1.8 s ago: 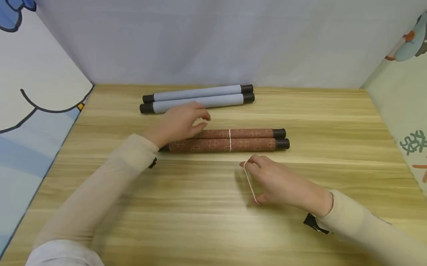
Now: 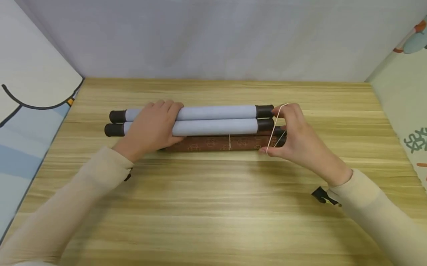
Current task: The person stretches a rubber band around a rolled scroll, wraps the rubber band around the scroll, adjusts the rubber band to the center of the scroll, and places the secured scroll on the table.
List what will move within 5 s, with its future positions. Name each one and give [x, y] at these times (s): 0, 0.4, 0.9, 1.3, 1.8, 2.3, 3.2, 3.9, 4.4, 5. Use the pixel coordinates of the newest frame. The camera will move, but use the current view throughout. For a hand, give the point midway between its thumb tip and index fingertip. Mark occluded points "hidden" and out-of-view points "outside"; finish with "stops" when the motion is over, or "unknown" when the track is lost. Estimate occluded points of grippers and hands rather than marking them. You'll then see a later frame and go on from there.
light blue rolled scroll: hidden [201, 140] [203, 155] [205, 166] [201, 169] [203, 173] [206, 178] [198, 159] [197, 152] [198, 178]
white rubber band: hidden [270, 138] [265, 146] [262, 168] [260, 177] [259, 180] [262, 183] [271, 168] [274, 154] [268, 210]

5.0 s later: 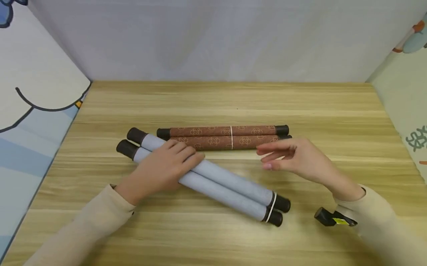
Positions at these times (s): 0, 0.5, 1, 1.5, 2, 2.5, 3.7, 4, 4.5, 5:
light blue rolled scroll: [202, 177] [198, 164] [203, 168] [202, 169] [199, 165] [202, 162] [209, 162] [214, 164] [219, 164] [225, 164]
white rubber band: [271, 208] [271, 176] [278, 175] [268, 177] [263, 180] [256, 171] [259, 171] [256, 170] [252, 173] [249, 176]
left hand: [194, 164] [189, 159] [189, 160] [190, 160] [189, 158] [193, 157] [197, 157] [199, 158] [205, 160] [209, 160]
right hand: [255, 161] [263, 177] [270, 154] [257, 159] [248, 174] [240, 167] [246, 171] [245, 170] [235, 170] [233, 168]

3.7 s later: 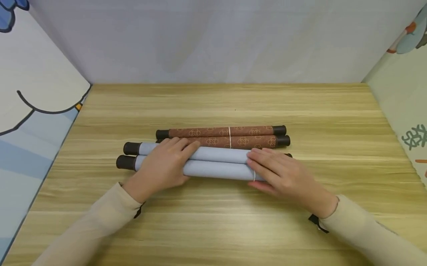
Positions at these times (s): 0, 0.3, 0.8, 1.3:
light blue rolled scroll: [206, 162] [211, 163] [217, 164] [222, 164]
white rubber band: [255, 170] [253, 169] [249, 172] [246, 175]
left hand: [195, 157] [197, 158] [203, 161] [207, 160]
right hand: [243, 170] [241, 169] [232, 170] [231, 167]

